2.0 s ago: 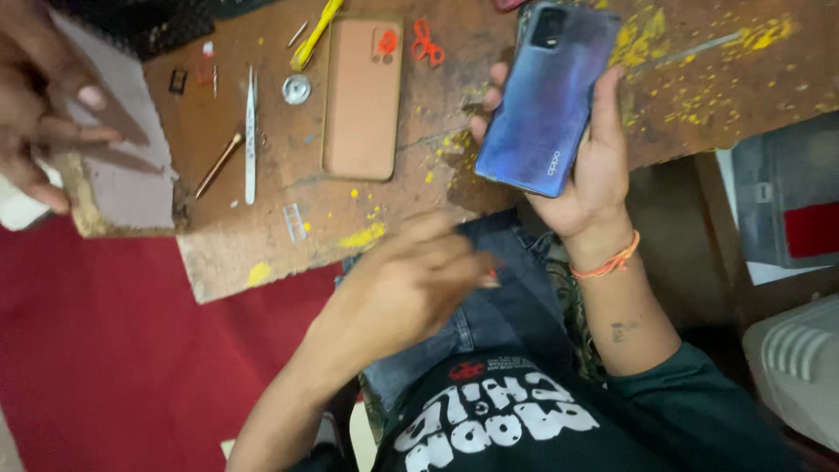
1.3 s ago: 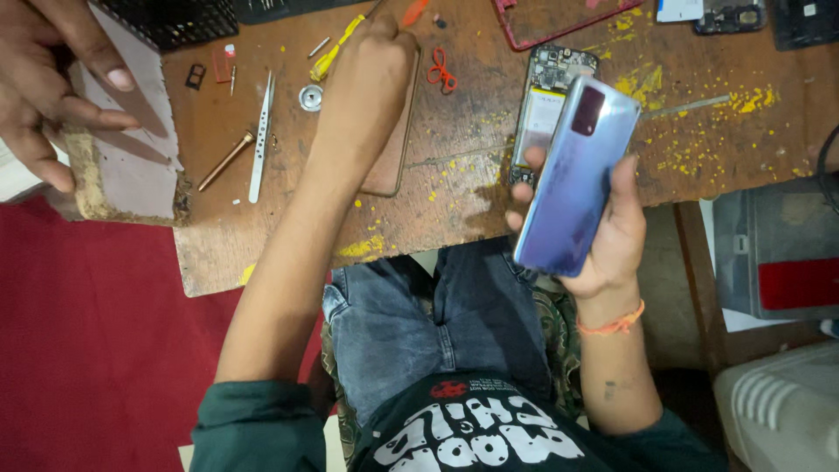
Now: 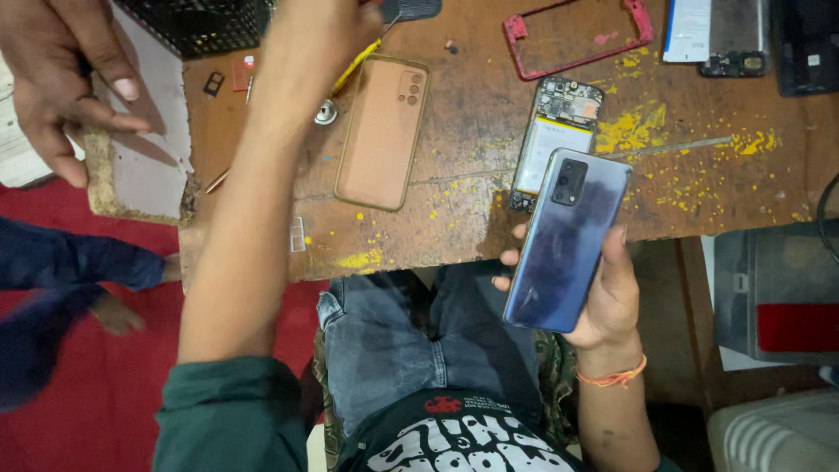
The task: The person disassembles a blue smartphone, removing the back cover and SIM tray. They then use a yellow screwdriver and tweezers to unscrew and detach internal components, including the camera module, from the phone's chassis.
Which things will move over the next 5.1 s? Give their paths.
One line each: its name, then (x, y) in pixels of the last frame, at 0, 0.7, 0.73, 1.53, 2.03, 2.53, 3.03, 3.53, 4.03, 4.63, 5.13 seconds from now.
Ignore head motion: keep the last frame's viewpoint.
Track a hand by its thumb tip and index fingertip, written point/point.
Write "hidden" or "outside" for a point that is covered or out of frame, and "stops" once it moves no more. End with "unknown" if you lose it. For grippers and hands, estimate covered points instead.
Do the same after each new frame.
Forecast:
blue smartphone: (566, 241) (533, 250) (537, 250) (565, 179) (565, 172) (483, 192) (491, 180) (485, 188) (461, 217) (452, 223) (444, 225)
blue phone back cover: (566, 241) (533, 250) (537, 250) (565, 179) (565, 172) (483, 192) (491, 180) (485, 188) (461, 217) (452, 223) (444, 225)
tan phone case: (381, 132) (381, 132) (381, 132) (381, 132) (370, 124) (341, 158) stops
opened phone with white battery: (556, 139) (556, 139) (556, 139) (587, 96) (590, 111) stops
left hand: (356, 11)/outside (422, 47)/(420, 43) (432, 51)/(430, 47) (567, 41)/(582, 39) (457, 146)/(454, 117) (407, 231)/(400, 208) (449, 271)/(451, 249) (440, 275)/(449, 260) (397, 218)/(405, 194) (394, 209)/(397, 187) (394, 219)/(391, 184)
right hand: (627, 231)/(546, 203) (552, 234)/(514, 208) (556, 233)/(516, 207) (600, 154)/(546, 150) (608, 139)/(536, 139) (534, 163)/(458, 164) (538, 160)/(464, 164) (532, 165)/(462, 186) (515, 196)/(447, 214) (487, 209)/(442, 220) (473, 216)/(435, 224)

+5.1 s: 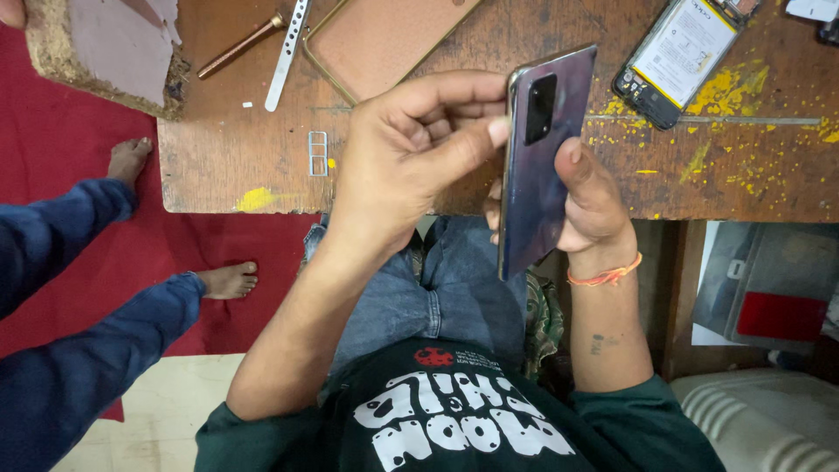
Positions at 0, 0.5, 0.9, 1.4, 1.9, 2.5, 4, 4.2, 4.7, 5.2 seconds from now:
blue smartphone: (544, 157) (544, 166) (544, 168) (523, 168) (594, 155) (618, 158) (650, 166) (646, 167) stops
blue phone back cover: (544, 157) (544, 166) (544, 168) (523, 168) (594, 155) (618, 158) (650, 166) (646, 167) stops
left hand: (498, 136)/(504, 86) (497, 120)/(506, 91) (496, 127)/(505, 94) (475, 125)/(480, 78) (537, 282)/(541, 248) (537, 264)/(537, 241) (549, 292)/(549, 255) (545, 287)/(546, 254) (542, 276)/(545, 245) (562, 270)/(569, 235)
right hand: (579, 153)/(505, 151) (582, 157)/(514, 163) (580, 159)/(509, 153) (563, 164)/(489, 143) (671, 166)/(561, 126) (685, 210)/(587, 146) (754, 220)/(634, 135) (739, 228)/(631, 144) (702, 231)/(603, 151) (700, 240)/(597, 157)

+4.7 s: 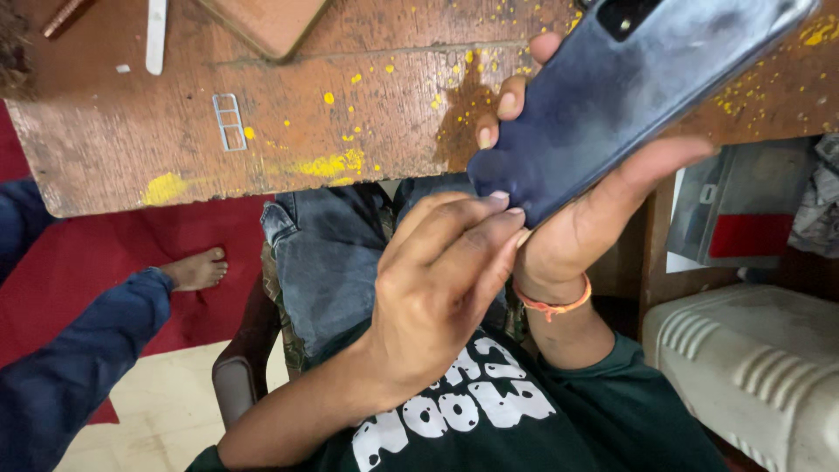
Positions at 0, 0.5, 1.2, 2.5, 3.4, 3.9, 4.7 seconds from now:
blue smartphone: (623, 89) (627, 93) (602, 101) (608, 126) (662, 47) (726, 42) (697, 57)
blue phone back cover: (623, 89) (627, 93) (602, 101) (602, 121) (662, 47) (726, 42) (697, 57)
left hand: (516, 243)/(515, 209) (538, 235)/(544, 195) (629, 169)/(641, 118) (616, 197)/(618, 168) (636, 173)/(719, 60) (486, 170)/(535, 106) (548, 213)/(550, 132)
right hand: (700, 166)/(576, 75) (698, 176)/(570, 84) (607, 192)/(522, 122) (548, 178)/(509, 154) (681, 124)/(630, 14) outside (826, 72)/outside

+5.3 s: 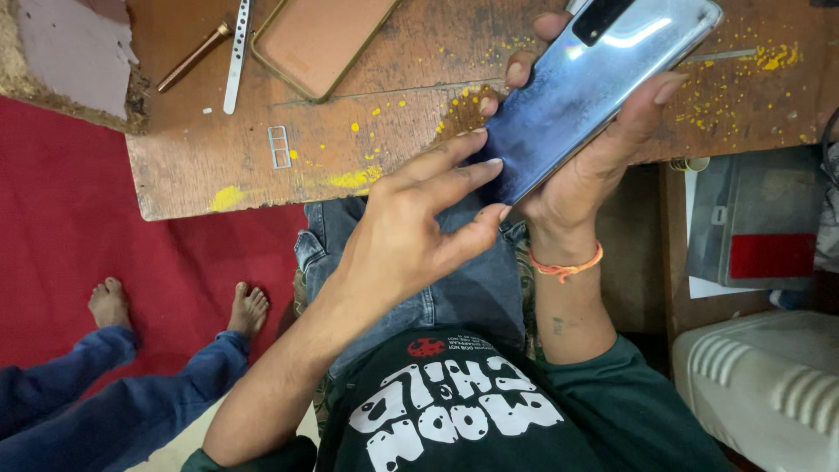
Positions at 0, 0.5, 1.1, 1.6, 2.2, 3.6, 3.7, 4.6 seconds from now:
blue smartphone: (590, 94) (592, 95) (576, 97) (576, 99) (563, 94) (531, 116) (530, 116) (595, 211)
blue phone back cover: (590, 94) (592, 95) (576, 97) (577, 99) (563, 94) (444, 80) (444, 82) (412, 60)
left hand: (497, 218)/(494, 163) (498, 219)/(493, 161) (537, 182)/(526, 129) (586, 155)/(583, 86) (510, 199)/(540, 116) (370, 160)/(366, 121) (370, 166)/(368, 132) (361, 153)/(360, 120)
right hand: (674, 111)/(586, 43) (675, 112)/(578, 42) (648, 151)/(618, 39) (601, 170)/(614, 66) (616, 149)/(617, 65) (590, 87)/(536, 57) (570, 93)/(528, 73) (625, 181)/(603, 138)

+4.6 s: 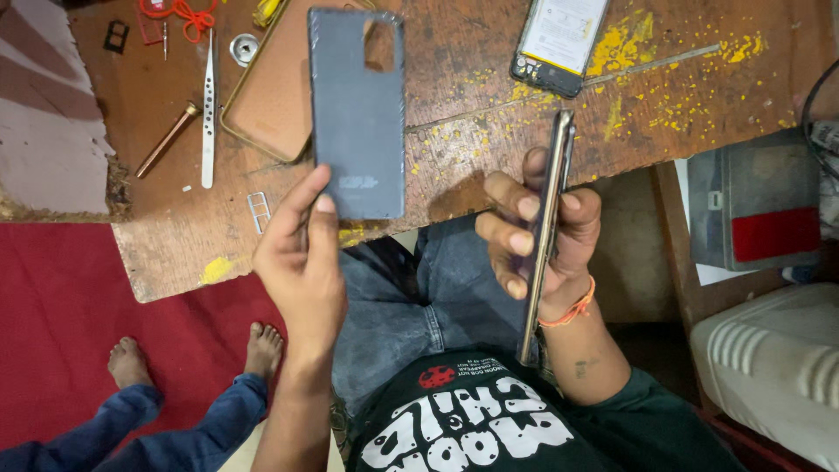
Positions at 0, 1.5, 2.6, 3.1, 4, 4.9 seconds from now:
blue smartphone: (547, 236) (520, 253) (517, 260) (513, 260) (507, 251) (523, 278)
blue phone back cover: (358, 114) (402, 101) stops
silver SIM tray: (260, 211) (260, 211) (260, 211) (260, 211) (260, 211) (275, 193)
left hand: (325, 205)/(321, 174) (467, 388)/(464, 282) (466, 392)/(462, 287) (461, 392)/(459, 290) (175, 225)/(156, 211) (271, 209)/(260, 219)
right hand: (573, 202)/(540, 167) (485, 321)/(561, 190) (482, 332)/(543, 198) (478, 337)/(543, 197) (483, 308)/(477, 238) (485, 334)/(493, 239)

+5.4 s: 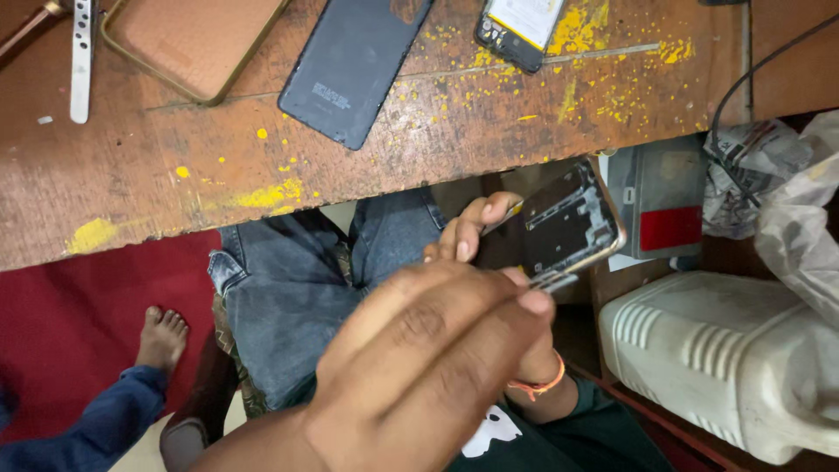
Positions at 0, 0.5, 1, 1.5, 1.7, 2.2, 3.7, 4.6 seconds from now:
blue smartphone: (537, 243) (525, 257) (518, 255) (522, 264) (538, 256) (584, 329) (427, 156) (440, 112)
silver SIM tray: (553, 282) (591, 319) (583, 314) (556, 332) (577, 352) (120, 111) (112, 126) (112, 126)
left hand: (537, 337)/(529, 300) (566, 337)/(561, 319) (563, 330)/(557, 317) (567, 330)/(578, 341) (503, 276)/(503, 265) (115, 166)/(109, 174) (422, 233)/(337, 130) (440, 193)/(380, 125)
right hand: (512, 281)/(486, 214) (534, 265)/(515, 220) (541, 296)/(513, 215) (453, 298)/(514, 219) (479, 317)/(516, 218) (572, 388)/(489, 286) (460, 194)/(431, 184) (475, 144)/(493, 114)

